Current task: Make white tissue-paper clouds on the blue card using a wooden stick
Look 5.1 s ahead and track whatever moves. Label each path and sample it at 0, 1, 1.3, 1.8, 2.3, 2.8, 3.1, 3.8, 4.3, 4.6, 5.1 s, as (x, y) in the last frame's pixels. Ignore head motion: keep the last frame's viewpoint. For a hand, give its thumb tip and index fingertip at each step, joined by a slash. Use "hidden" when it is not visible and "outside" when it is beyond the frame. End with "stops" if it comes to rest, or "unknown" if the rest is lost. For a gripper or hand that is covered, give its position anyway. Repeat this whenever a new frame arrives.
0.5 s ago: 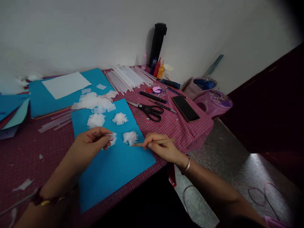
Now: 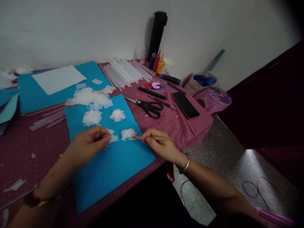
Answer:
flat wooden stick: (151, 138) (149, 139) (149, 139) (149, 132) (151, 124) (154, 127) (151, 129) (139, 144) (154, 115) (141, 104) (143, 105)
small white tissue square: (114, 138) (114, 145) (116, 147) (121, 151) (129, 136) (129, 133) (129, 133) hidden hidden hidden hidden
left hand: (113, 137)/(110, 136) (112, 141)/(111, 145) (116, 152)/(120, 158) (119, 148)/(120, 153) (128, 134)/(125, 136) (129, 128)/(127, 131) (130, 128)/(127, 131) (119, 153)/(122, 151) (114, 143)/(117, 146) (69, 104)/(72, 104) (76, 88)/(76, 94)
right hand: (147, 138)/(143, 141) (145, 140)/(140, 143) (144, 139)/(139, 143) (144, 131)/(143, 133) (147, 123)/(143, 127) (152, 125)/(149, 128) (146, 129)/(143, 131) (140, 147)/(133, 147) (154, 110)/(149, 116) (140, 99)/(137, 107) (142, 101)/(139, 110)

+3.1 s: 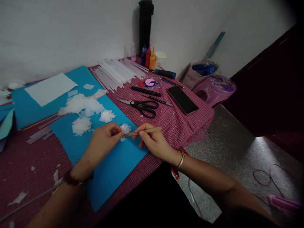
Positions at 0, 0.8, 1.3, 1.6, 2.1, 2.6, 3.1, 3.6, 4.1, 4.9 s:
flat wooden stick: (144, 132) (134, 148) (144, 117) (130, 107) (133, 108) (133, 110) (141, 115) (139, 135) (149, 132) (145, 127)
small white tissue square: hidden hidden hidden hidden (65, 105) (45, 102) (91, 140) (123, 146) (90, 173) (111, 134)
small white tissue square: hidden hidden hidden hidden hidden hidden hidden (127, 142) (138, 136) hidden
left hand: (124, 132)/(122, 135) (115, 158)/(120, 155) (108, 150)/(112, 151) (60, 114)/(63, 114) (65, 97)/(66, 103) (39, 89)/(45, 91) (101, 143)/(93, 143) (123, 152)/(120, 156) (91, 156)/(88, 171) (110, 134)/(108, 136)
right hand: (139, 132)/(136, 134) (134, 151)/(128, 151) (144, 111)/(140, 119) (128, 102)/(127, 111) (131, 104)/(130, 113) (129, 104)/(129, 114) (138, 115)/(135, 120) (129, 142)/(135, 139) (145, 137)/(147, 135) (141, 125)/(138, 134)

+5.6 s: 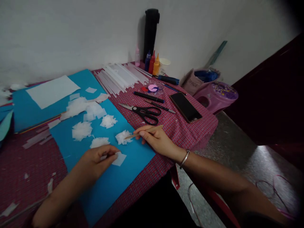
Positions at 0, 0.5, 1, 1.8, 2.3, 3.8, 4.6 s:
flat wooden stick: (143, 132) (145, 134) (146, 132) (142, 142) (151, 129) (146, 134) (142, 132)
small white tissue square: (119, 159) (120, 166) (125, 146) hidden hidden hidden hidden
small white tissue square: hidden hidden hidden hidden (106, 163) (114, 132) (124, 147)
left hand: (119, 155)/(119, 155) (123, 159)/(120, 163) (121, 143)/(120, 144) (121, 155)/(119, 159) (112, 140)/(119, 140) (111, 131)/(107, 130) (124, 144)/(123, 146)
right hand: (140, 131)/(138, 143) (140, 133)/(137, 141) (143, 129)/(139, 139) (137, 144)/(128, 145) (150, 127)/(140, 131) (144, 131)/(137, 137) (138, 134)/(133, 139)

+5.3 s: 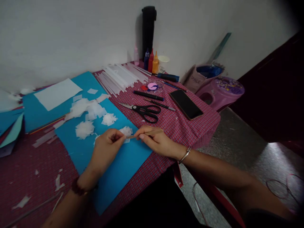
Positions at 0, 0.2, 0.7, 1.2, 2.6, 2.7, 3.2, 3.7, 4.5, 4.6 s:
flat wooden stick: (144, 134) (144, 135) (140, 146) (150, 119) (156, 118) (160, 121) (154, 126) (143, 123) (149, 118) (149, 122)
small white tissue square: hidden hidden hidden hidden hidden hidden (104, 145) (116, 149) (128, 138) (127, 138)
left hand: (125, 136)/(123, 140) (125, 136)/(124, 135) (124, 148)/(123, 152) (99, 137)/(100, 141) (115, 140)/(113, 145) (127, 139)/(123, 132) (101, 147)/(97, 146) (113, 146)/(116, 148) (123, 135)/(123, 138) (123, 134)/(123, 138)
right hand: (140, 136)/(134, 139) (140, 137)/(133, 140) (136, 149)/(133, 149) (147, 113)/(143, 120) (155, 115)/(150, 121) (158, 118)/(154, 124) (151, 125)/(148, 129) (138, 124)/(136, 126) (144, 118)/(141, 122) (143, 121)/(141, 126)

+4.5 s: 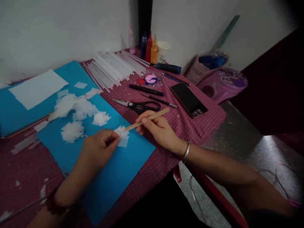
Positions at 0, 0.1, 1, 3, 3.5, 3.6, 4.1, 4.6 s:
flat wooden stick: (147, 120) (147, 124) (138, 163) (142, 133) stops
small white tissue square: (81, 85) (81, 85) (81, 85) (81, 85) (83, 87) (81, 83) (94, 93) (54, 127)
small white tissue square: (93, 93) (93, 93) (93, 93) (93, 93) (93, 93) (93, 93) (96, 94) (55, 127)
left hand: (118, 137)/(118, 141) (117, 137)/(118, 141) (116, 177)/(126, 168) unknown
right hand: (141, 120)/(138, 124) (140, 124)/(138, 129) (134, 160)/(128, 160) (136, 131)/(132, 140) unknown

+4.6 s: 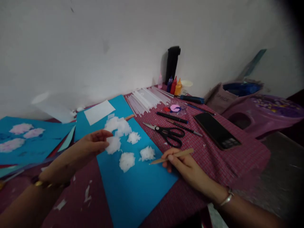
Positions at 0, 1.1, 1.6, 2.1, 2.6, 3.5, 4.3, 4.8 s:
flat wooden stick: (172, 156) (172, 159) (172, 160) (170, 157) (176, 157) (165, 182) (172, 162) (172, 158)
small white tissue square: (110, 141) (127, 187) (125, 192) (125, 192) (125, 192) (125, 192) (125, 192) (129, 185)
small white tissue square: (110, 141) (127, 187) (124, 195) stops
small white tissue square: hidden hidden (124, 188) (139, 163) (149, 162) hidden hidden hidden
left hand: (110, 144)/(111, 137) (124, 189)/(123, 190) (122, 185)/(121, 187) (137, 162)/(136, 163) (147, 159)/(146, 158) (148, 205)/(152, 203) (119, 206)/(123, 201) (129, 188)/(125, 192)
right hand: (168, 157)/(163, 160) (168, 158)/(164, 161) (168, 159)/(163, 161) (165, 159)/(160, 164) (170, 157)/(165, 159) (161, 185)/(155, 178) (166, 163)/(161, 165) (167, 157)/(162, 159)

